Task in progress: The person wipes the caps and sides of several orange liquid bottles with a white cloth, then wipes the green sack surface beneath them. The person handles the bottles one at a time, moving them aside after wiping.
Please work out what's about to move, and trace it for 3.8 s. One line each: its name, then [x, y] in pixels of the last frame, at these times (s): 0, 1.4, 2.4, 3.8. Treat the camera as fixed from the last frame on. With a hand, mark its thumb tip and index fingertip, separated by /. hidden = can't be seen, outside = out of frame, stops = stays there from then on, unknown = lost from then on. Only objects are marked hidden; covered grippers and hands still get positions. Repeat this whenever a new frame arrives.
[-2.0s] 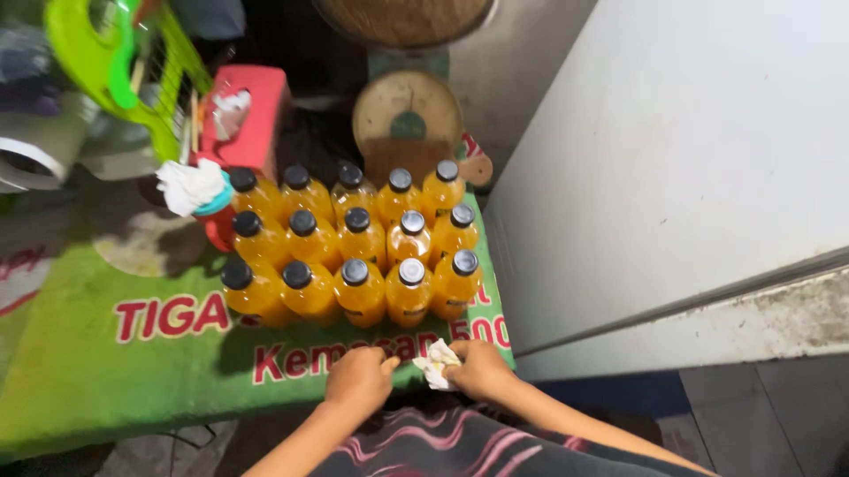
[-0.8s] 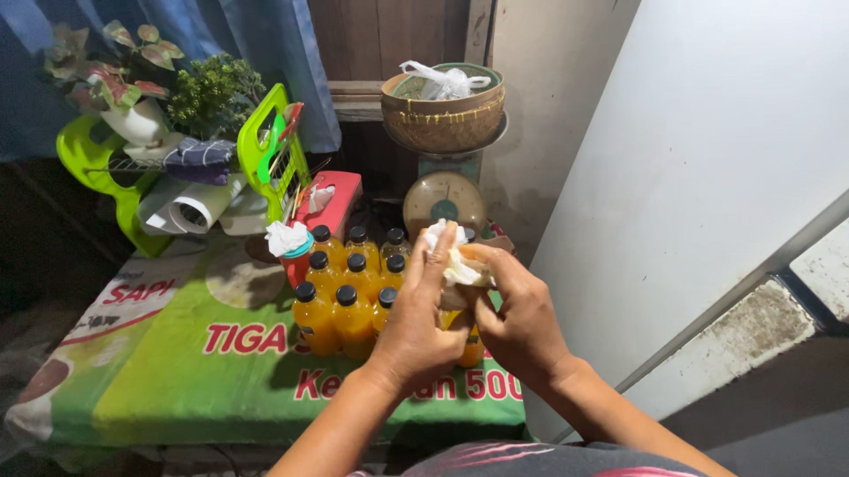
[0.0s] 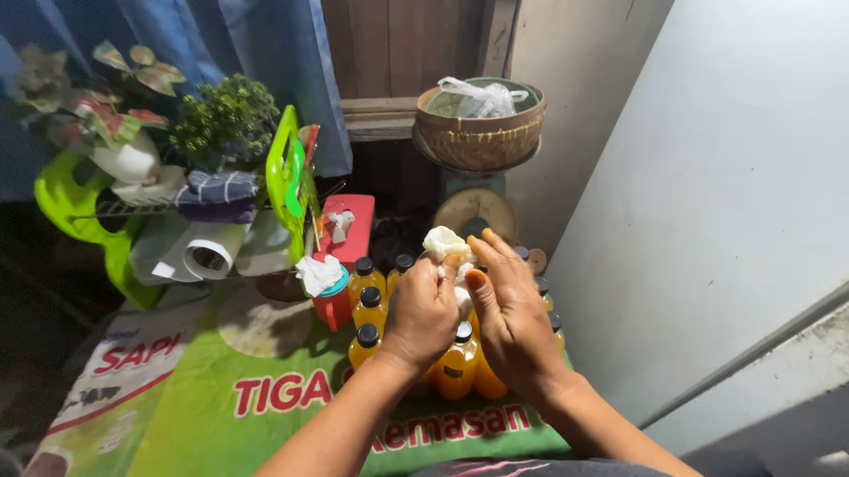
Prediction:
crumpled white wiping tissue: [448, 253] [483, 239] [478, 255] [402, 315]
left hand: [454, 259]/[453, 276] [460, 238]/[520, 251] [460, 253]/[529, 277] [393, 301]/[391, 293]
right hand: [473, 278]/[472, 242] [485, 236]/[463, 245] [478, 250]/[459, 262] [396, 305]/[389, 298]

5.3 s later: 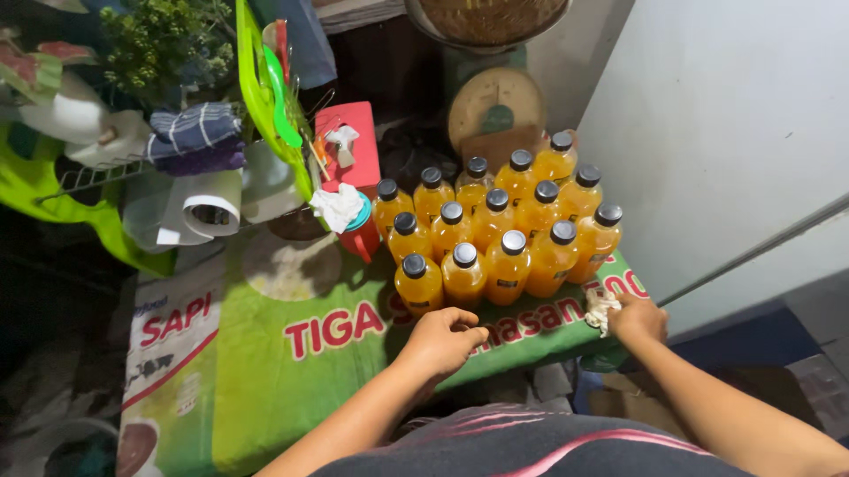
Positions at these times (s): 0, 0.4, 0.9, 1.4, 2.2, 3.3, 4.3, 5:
crumpled white wiping tissue: [601, 310] [507, 335] [541, 324] [488, 334] [499, 330] [361, 350] [403, 343] [394, 345]
left hand: [485, 332]/[478, 323] [481, 332]/[460, 313] [440, 323]/[399, 289] [428, 332]/[384, 301] [417, 341]/[371, 309] [266, 364]/[245, 328] [227, 386]/[209, 350] [235, 386]/[219, 349]
right hand: [612, 309]/[619, 295] [521, 337]/[520, 318] [555, 317]/[564, 304] [502, 322]/[508, 311] [517, 319]/[524, 307] [364, 359]/[371, 337] [406, 355]/[414, 342] [392, 351]/[400, 336]

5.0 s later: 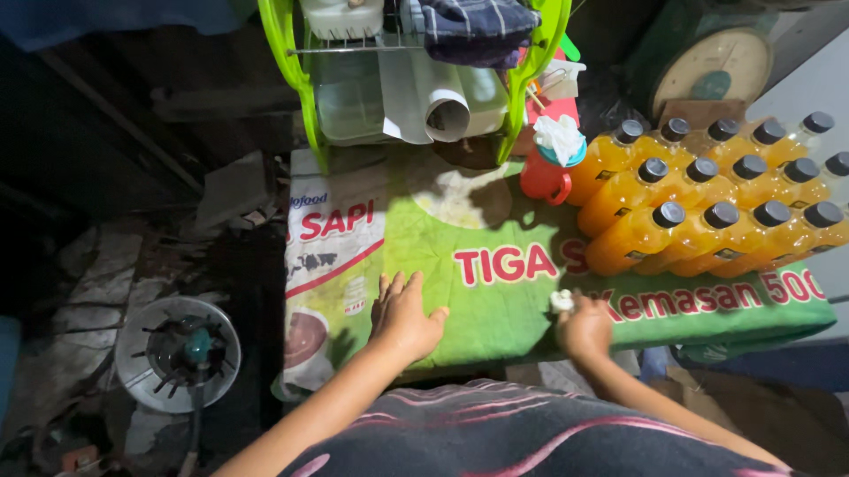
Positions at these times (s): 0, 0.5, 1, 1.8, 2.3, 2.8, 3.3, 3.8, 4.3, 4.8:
crumpled white wiping tissue: [562, 302] [513, 280] [485, 278] [504, 231] [448, 247] [462, 229] [478, 191] [474, 187] [453, 192] [417, 215]
left hand: [443, 313]/[414, 273] [451, 306]/[420, 271] [458, 306]/[406, 247] [464, 312]/[406, 247] [460, 312]/[402, 248] [450, 319]/[403, 249] [451, 317]/[405, 248] [450, 317]/[405, 248] [450, 318]/[403, 250] [445, 321]/[405, 255]
right hand: [561, 308]/[569, 294] [516, 289]/[520, 279] [494, 284]/[495, 269] [509, 241]/[513, 225] [460, 253]/[460, 237] [471, 241]/[470, 221] [484, 202]/[488, 186] [480, 196]/[484, 180] [463, 203]/[463, 184] [424, 225]/[431, 213]

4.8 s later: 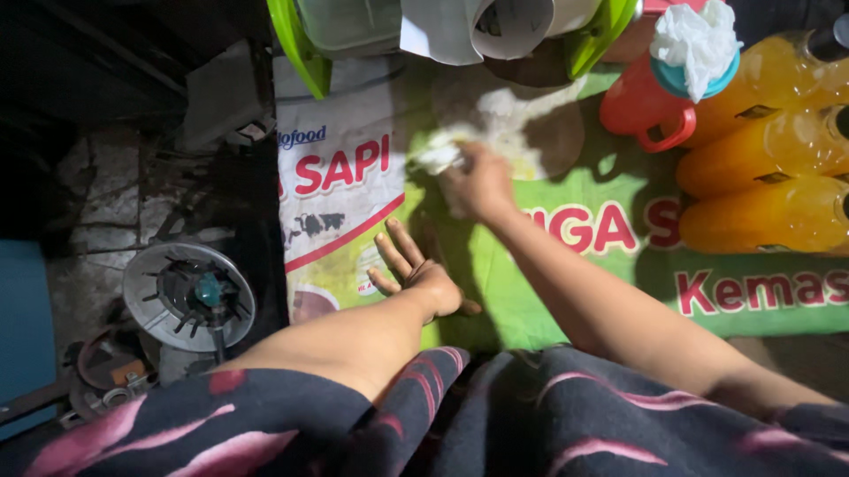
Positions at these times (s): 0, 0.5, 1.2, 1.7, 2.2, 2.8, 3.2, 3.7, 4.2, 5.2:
crumpled white wiping tissue: [439, 156] [427, 198] [447, 219] [498, 245] [631, 156] [629, 179] [503, 275] [541, 246] [623, 269] [482, 289]
right hand: [449, 172]/[459, 151] [441, 216]/[438, 190] [469, 236]/[471, 208] [525, 259]/[522, 234] [646, 155]/[648, 154] [631, 193]/[641, 177] [519, 287]/[515, 264] [568, 271]/[553, 241] [632, 294]/[639, 262] [489, 306]/[503, 282]

